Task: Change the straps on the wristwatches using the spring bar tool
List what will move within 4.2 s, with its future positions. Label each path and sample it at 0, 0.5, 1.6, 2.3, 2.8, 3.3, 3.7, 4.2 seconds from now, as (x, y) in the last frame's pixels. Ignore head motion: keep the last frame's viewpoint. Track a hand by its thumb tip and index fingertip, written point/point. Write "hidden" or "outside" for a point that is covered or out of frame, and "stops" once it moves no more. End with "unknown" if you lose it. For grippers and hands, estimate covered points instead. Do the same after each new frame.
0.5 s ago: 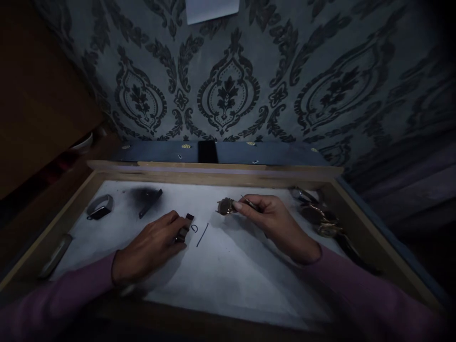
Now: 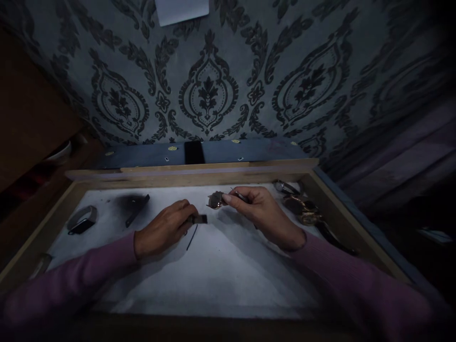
round wristwatch with dark brown strap: (216, 200) (219, 195) (198, 224) (179, 208) (196, 231) (203, 224) (199, 224) (208, 231)
short strap piece with buckle: (198, 219) (207, 212) (196, 212) stops
left hand: (190, 221)/(199, 222) (213, 218)/(211, 209) (208, 227)/(205, 223) (195, 211)/(196, 219) (208, 244)/(205, 236) (201, 219)/(189, 233) (199, 223)/(194, 230) (201, 234)/(199, 236)
right hand: (221, 194)/(222, 208) (225, 190)/(230, 205) (211, 217)/(220, 234) (205, 215)/(208, 233) (199, 233)/(200, 238) (203, 229)/(198, 220) (201, 223)/(197, 220) (205, 224)/(209, 228)

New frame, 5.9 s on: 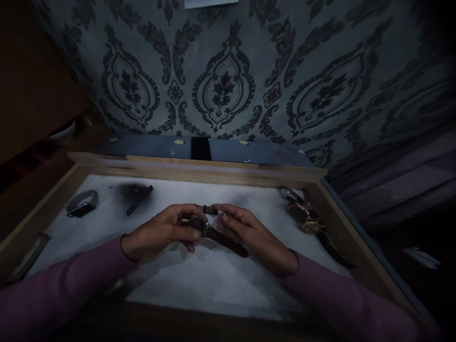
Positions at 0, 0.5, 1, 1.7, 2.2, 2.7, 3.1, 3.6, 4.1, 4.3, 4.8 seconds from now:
round wristwatch with dark brown strap: (199, 224) (197, 224) (196, 234) (194, 226) stops
thin metal spring bar tool: (224, 216) (216, 215) (220, 210) (209, 229) stops
left hand: (205, 236)/(205, 222) (205, 232)/(200, 226) (208, 243)/(204, 240) (206, 232)/(201, 232) (206, 231)/(202, 231) (206, 231)/(203, 233) stops
right hand: (216, 215)/(209, 208) (216, 212)/(218, 216) (218, 214)/(216, 211) (212, 228)/(210, 238) (212, 229)/(213, 244) (210, 229)/(214, 249) (210, 229)/(215, 251) (210, 232)/(214, 253) stops

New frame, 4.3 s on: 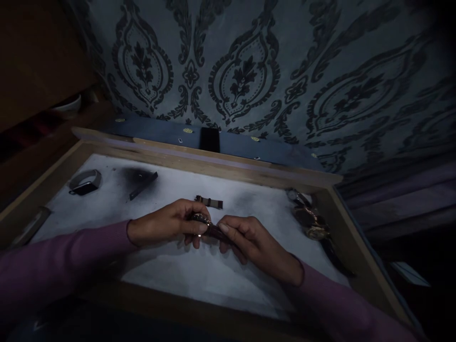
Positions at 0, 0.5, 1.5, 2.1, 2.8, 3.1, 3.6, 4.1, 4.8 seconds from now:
round wristwatch with dark brown strap: (200, 219) (201, 219) (201, 218) (201, 222) (201, 227) (203, 227) (201, 232) (201, 229) (208, 234)
thin metal spring bar tool: (215, 225) (216, 225) (216, 224) (215, 226) (215, 230) (215, 232) (215, 235) hidden hidden
left hand: (214, 228)/(209, 229) (212, 228)/(209, 228) (212, 227)/(212, 227) (214, 231)/(208, 234) (213, 235)/(206, 240) (212, 235)/(205, 241) (214, 243)/(204, 245) (213, 238)/(206, 243) (224, 240)/(207, 247)
right hand: (217, 225)/(219, 246) (218, 224)/(221, 247) (218, 224)/(219, 244) (217, 225)/(226, 248) (219, 229)/(229, 248) (219, 229)/(227, 248) (220, 235)/(224, 254) (218, 230)/(225, 250) (217, 237)/(217, 237)

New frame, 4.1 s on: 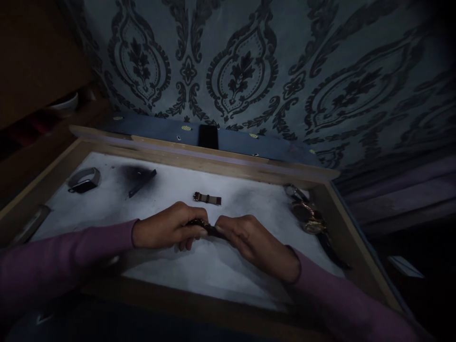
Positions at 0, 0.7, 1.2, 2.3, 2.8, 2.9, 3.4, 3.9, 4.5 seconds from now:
round wristwatch with dark brown strap: (199, 224) (207, 229) (212, 233) (197, 233) (194, 222) (193, 221) (191, 219) (196, 221) (196, 223)
left hand: (211, 233)/(204, 237) (222, 235)/(205, 242) (214, 230)/(200, 235) (206, 249)/(198, 244) (211, 235)/(195, 232) (208, 232)/(195, 231) (208, 232)/(194, 231) (208, 235)/(196, 234) (207, 238)/(197, 235)
right hand: (216, 225)/(223, 244) (215, 232)/(215, 232) unknown

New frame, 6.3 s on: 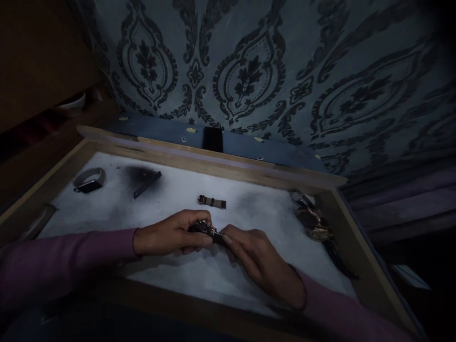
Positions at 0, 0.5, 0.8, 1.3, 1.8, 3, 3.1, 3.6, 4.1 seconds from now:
right hand: (223, 237)/(230, 260) (225, 237)/(224, 264) (224, 235)/(221, 261) (224, 234)/(223, 263) (222, 234)/(222, 263) (223, 234)/(222, 262) (223, 233)/(222, 260) (223, 233)/(225, 261) (222, 234)/(226, 262)

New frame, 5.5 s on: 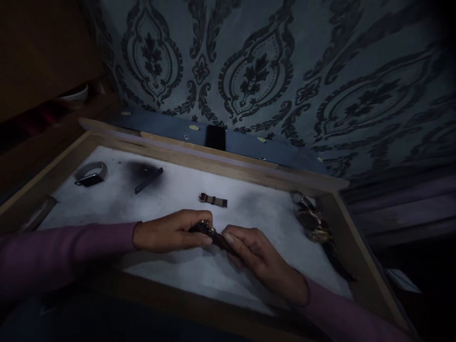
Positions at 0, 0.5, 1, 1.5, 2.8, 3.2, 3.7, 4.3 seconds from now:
left hand: (216, 242)/(203, 239) (218, 247)/(204, 242) (216, 249)/(203, 245) (218, 252)/(205, 247) (218, 242)/(204, 243) (216, 237)/(203, 239) (219, 240)/(205, 238) (208, 226)/(220, 219)
right hand: (223, 234)/(234, 262) (224, 240)/(235, 261) (222, 239)/(234, 264) (226, 244)/(234, 264) (224, 238)/(232, 258) (221, 232)/(231, 256) (222, 232)/(233, 257) (223, 225)/(233, 249)

